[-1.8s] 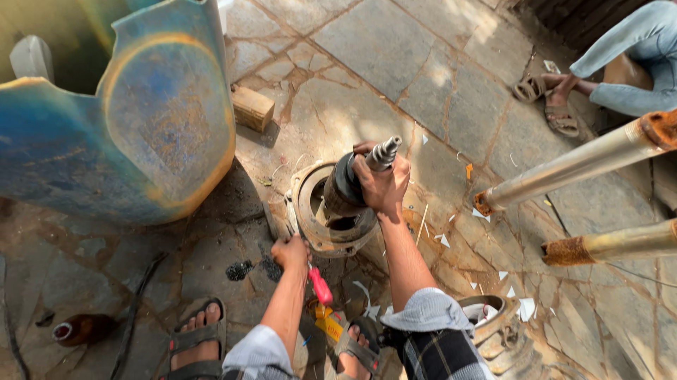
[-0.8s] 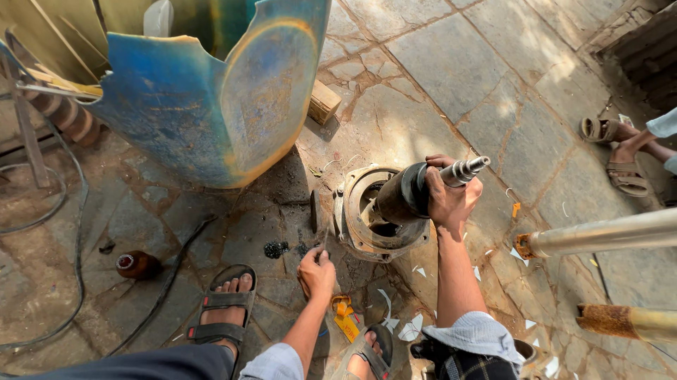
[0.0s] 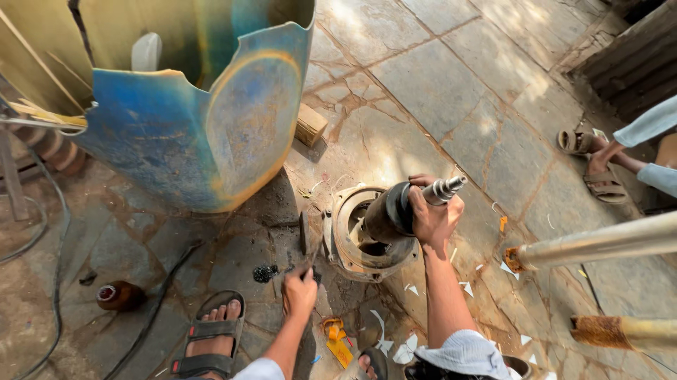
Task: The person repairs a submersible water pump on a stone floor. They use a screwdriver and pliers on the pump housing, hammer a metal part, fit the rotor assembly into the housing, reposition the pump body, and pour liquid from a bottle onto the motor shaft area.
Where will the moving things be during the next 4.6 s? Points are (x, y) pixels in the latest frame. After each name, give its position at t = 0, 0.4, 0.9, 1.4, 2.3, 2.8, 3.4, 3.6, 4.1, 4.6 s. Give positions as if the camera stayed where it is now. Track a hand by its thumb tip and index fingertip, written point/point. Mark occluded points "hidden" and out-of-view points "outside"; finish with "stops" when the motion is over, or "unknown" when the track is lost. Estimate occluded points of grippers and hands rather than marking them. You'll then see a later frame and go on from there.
pink-handled screwdriver: (312, 261) (313, 267) (312, 260) (318, 281) (287, 282) (290, 333) (317, 312) (318, 303) (321, 342) (341, 299)
left hand: (311, 270)/(310, 264) (311, 268)/(310, 260) (313, 267)/(312, 263) (314, 283)/(313, 271) (303, 272)/(304, 261) (312, 311)/(312, 302) (320, 308)/(326, 287) (320, 302)/(321, 292) (345, 324)/(354, 308) (347, 296)/(346, 290)
right hand: (413, 188)/(416, 183) (412, 187)/(414, 183) (410, 188)/(414, 183) (415, 190)/(417, 183) (414, 189)/(416, 183) (450, 188)/(411, 178) (404, 185)/(407, 180) stops

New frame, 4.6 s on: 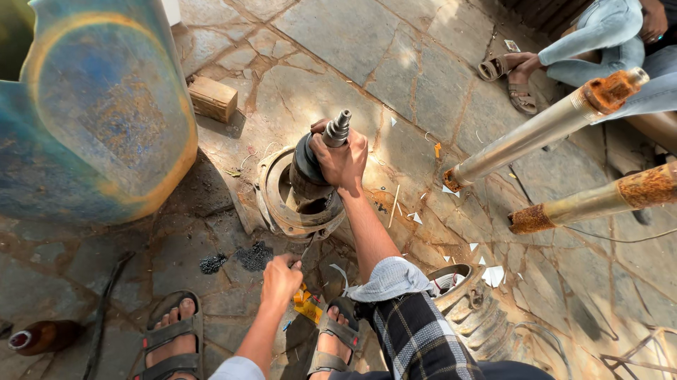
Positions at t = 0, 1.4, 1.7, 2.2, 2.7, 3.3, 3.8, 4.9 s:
pink-handled screwdriver: (296, 264) (273, 287) (324, 298) (372, 284) (372, 280) (358, 265) (378, 267) (387, 267)
left hand: (301, 259)/(300, 254) (308, 260)/(305, 256) (332, 251)/(339, 255) (365, 249)/(377, 261) (362, 250)/(368, 257) (348, 242)/(348, 242) (366, 244)/(370, 249) (373, 239)/(380, 245)
right hand: (314, 136)/(317, 131) (313, 138)/(316, 131) (329, 161)/(355, 138) (388, 287)/(381, 303) (389, 281)/(382, 290) (431, 246)/(396, 244) (459, 256)/(421, 248) (469, 243)/(423, 240)

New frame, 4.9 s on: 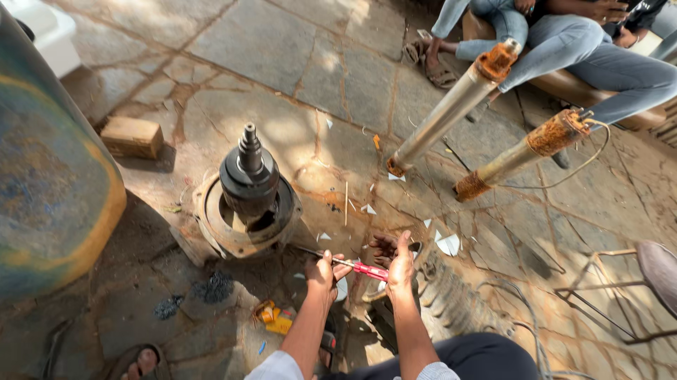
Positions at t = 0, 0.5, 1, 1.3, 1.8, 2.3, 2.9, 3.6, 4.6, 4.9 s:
pink-handled screwdriver: (345, 263) (338, 270) (323, 293) (322, 290) (313, 291) (310, 291) (305, 280) (307, 275) hidden hidden
left hand: (327, 240)/(336, 244) (322, 247)/(327, 250) (309, 257)/(315, 268) (311, 256)/(317, 265) (308, 261)/(313, 271) (306, 257)/(310, 266) (305, 256)/(308, 269) (313, 242)/(314, 253) (125, 231)/(139, 227) (135, 228)/(148, 226)
right hand: (410, 222)/(372, 229) (404, 239)/(369, 242) (364, 300)/(350, 289) (358, 287)/(354, 283) (337, 296)/(338, 292) (352, 302)/(349, 299) (317, 287)/(326, 282) (308, 275)/(313, 271) (239, 358)/(247, 336) (254, 225)/(278, 200)

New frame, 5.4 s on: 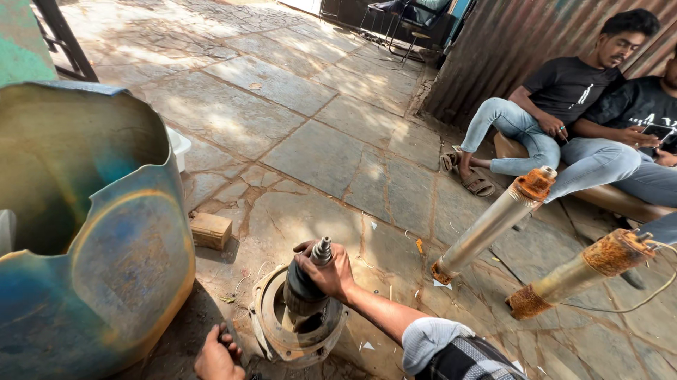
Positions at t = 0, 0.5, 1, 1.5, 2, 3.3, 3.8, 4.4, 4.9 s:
pump housing with rotor shaft: (300, 306) (302, 292) (288, 276) (289, 279) (285, 278) (319, 301) (314, 295) (300, 317) (334, 346)
left hand: (211, 318)/(222, 318) (212, 334)/(222, 335) (215, 340)/(213, 348) (229, 294)/(218, 296) (221, 283)/(201, 278) (317, 235)/(310, 226) (318, 233)/(307, 225) (299, 255)/(290, 237) (330, 355)/(340, 334)
right hand: (297, 259)/(304, 261) (298, 217)/(305, 219) (255, 181)/(259, 184) (251, 176)/(256, 180) (263, 170)/(267, 175) (400, 304)/(406, 292) (380, 304)/(377, 287) (408, 307)/(399, 296) (403, 313)/(393, 299)

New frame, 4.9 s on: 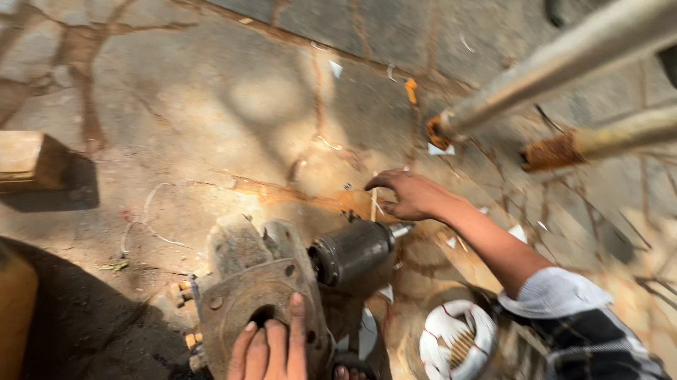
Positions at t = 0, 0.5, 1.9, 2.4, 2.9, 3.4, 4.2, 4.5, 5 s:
pump housing with rotor shaft: (294, 283) (300, 287) hidden (325, 339) (295, 267) (275, 252) (255, 226) (249, 226) (287, 256)
left hand: (283, 329)/(295, 296) (330, 278)/(261, 212) unknown
right hand: (386, 209)/(372, 187) (482, 228)/(480, 201) (495, 315)/(497, 304) (439, 360)/(434, 337) (311, 263)/(308, 222) (322, 224)/(307, 182) (498, 310)/(506, 289) (499, 307)/(507, 286) (502, 315)/(505, 295)

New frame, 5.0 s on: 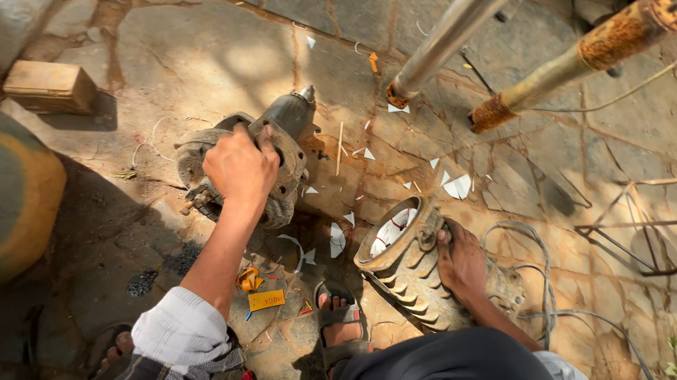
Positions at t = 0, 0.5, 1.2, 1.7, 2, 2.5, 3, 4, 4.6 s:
pump housing with rotor shaft: (259, 160) (269, 164) (286, 170) (216, 137) (229, 142) (238, 140) (224, 159) (203, 179) (205, 186)
left hand: (265, 124)/(242, 139) (317, 160)/(300, 167) (356, 189)/(342, 189) (148, 47)/(128, 79) (234, 94)/(152, 81) (236, 100)/(158, 85) (218, 145)/(147, 113) (165, 177)/(121, 112) (168, 178)/(136, 107)
right hand: (443, 232)/(448, 221) (441, 232)/(448, 221) (454, 234)/(447, 222) (445, 232)/(446, 223) (447, 237)/(450, 229) (322, 150)/(330, 141) (306, 125)/(285, 91) (335, 188)/(331, 180) (336, 206)/(337, 197)

